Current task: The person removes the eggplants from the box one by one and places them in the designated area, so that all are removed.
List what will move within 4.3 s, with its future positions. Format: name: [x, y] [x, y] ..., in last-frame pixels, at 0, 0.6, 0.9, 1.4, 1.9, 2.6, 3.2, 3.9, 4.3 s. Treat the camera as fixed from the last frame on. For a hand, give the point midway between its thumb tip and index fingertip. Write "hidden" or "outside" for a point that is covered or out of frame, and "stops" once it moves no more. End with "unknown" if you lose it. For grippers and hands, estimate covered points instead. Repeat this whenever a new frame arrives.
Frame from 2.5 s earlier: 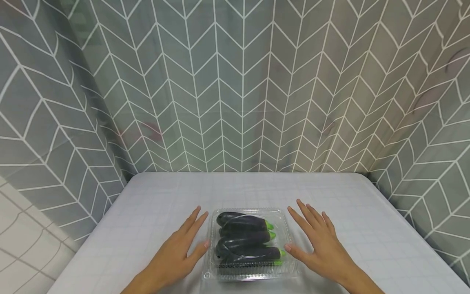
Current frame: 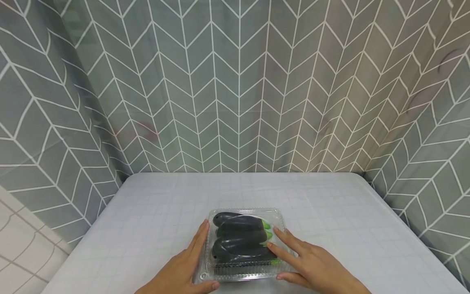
right hand: [274, 265] [273, 264] [277, 264] [273, 260] [272, 257] [273, 257] [277, 247] [284, 217] [282, 210]

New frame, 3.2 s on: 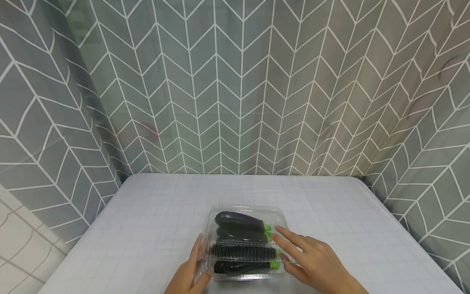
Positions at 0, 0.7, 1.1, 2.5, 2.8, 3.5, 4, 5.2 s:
clear plastic clamshell box: [246, 242] [246, 240] [245, 240] [244, 232] [243, 230] [242, 228] [242, 228] [242, 233]
right hand: [277, 250] [285, 219] [283, 212] [279, 202] [276, 205] [274, 206] [274, 207] [272, 211]

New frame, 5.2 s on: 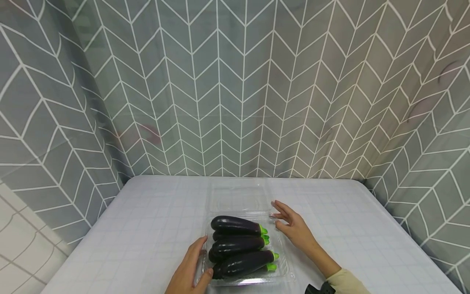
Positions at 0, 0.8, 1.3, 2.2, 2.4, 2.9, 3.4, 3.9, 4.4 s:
dark purple eggplant: [248, 263] [248, 263] [248, 263] [248, 263] [247, 263] [247, 263] [247, 260] [248, 256] [252, 248]
right hand: [274, 213] [276, 211] [268, 221] [257, 260] [255, 262] [252, 262] [251, 261] [252, 256] [256, 248]

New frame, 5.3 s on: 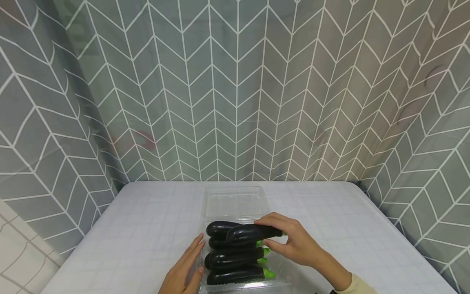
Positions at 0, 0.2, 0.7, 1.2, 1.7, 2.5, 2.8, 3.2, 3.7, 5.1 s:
dark purple eggplant: [254, 234] [256, 230] [262, 220] [269, 207] [275, 197] [282, 189] [282, 187] [284, 187] stops
right hand: [258, 235] [260, 232] [266, 224] [273, 210] [278, 200] [285, 191] [286, 189] [287, 189] [289, 188] [291, 190]

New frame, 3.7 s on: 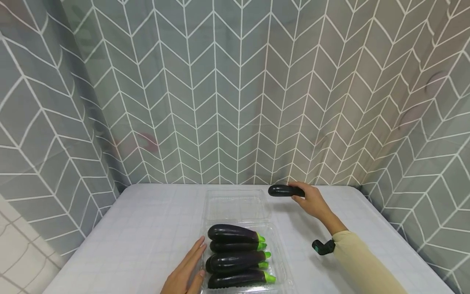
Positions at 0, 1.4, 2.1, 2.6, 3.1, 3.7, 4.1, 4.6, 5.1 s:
right hand: [290, 191] [292, 193] [293, 197] [295, 197] [293, 194] [283, 193] [277, 197] [266, 209] [258, 223]

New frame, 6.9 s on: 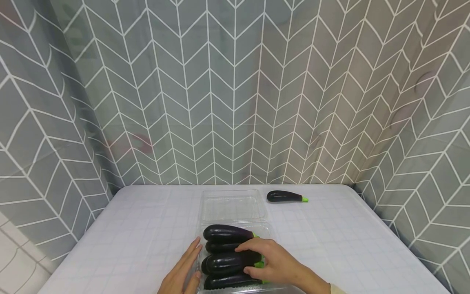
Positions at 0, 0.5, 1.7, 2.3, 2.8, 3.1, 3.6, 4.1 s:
dark purple eggplant: [234, 262] [234, 261] [234, 260] [235, 259] [237, 254] [238, 251] [246, 237] [252, 229]
right hand: [239, 263] [239, 261] [239, 260] [240, 259] [242, 255] [243, 252] [251, 240] [257, 233]

